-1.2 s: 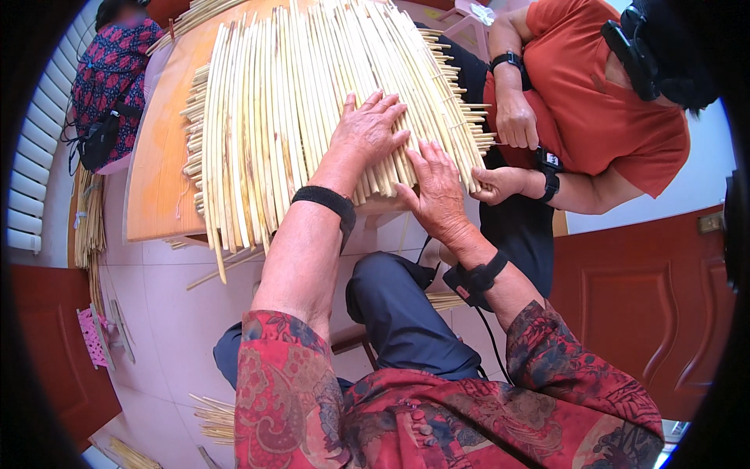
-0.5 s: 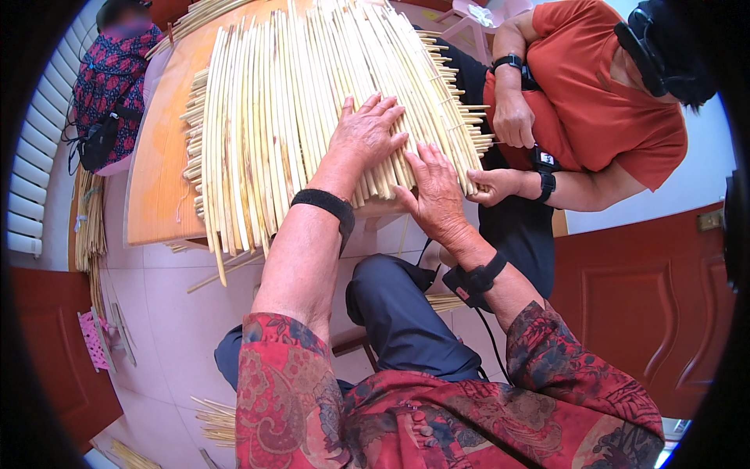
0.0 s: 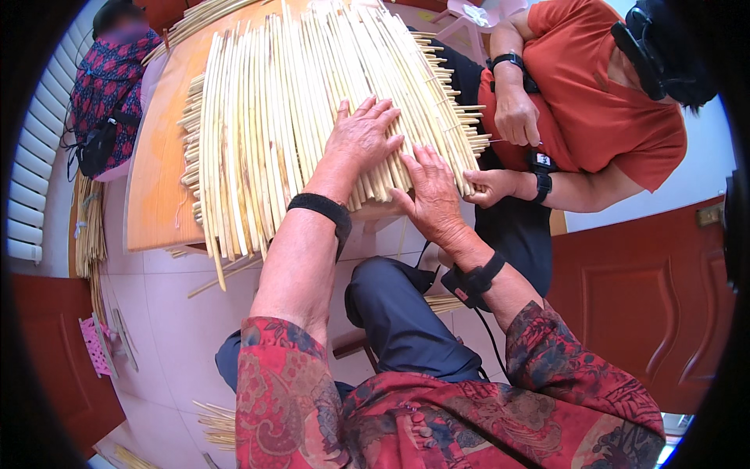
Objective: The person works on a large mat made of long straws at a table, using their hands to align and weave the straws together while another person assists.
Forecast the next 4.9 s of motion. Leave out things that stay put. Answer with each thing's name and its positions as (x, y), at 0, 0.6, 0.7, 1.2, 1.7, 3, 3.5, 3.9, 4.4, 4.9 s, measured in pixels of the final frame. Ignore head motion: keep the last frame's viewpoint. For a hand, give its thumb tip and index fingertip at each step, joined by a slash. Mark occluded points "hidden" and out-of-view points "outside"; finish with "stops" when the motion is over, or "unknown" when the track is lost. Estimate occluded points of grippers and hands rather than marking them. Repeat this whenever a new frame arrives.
right hand: (391, 191)/(406, 153) (391, 190)/(406, 153) (393, 191)/(410, 152) (404, 203)/(421, 164) (391, 176)/(408, 141) stops

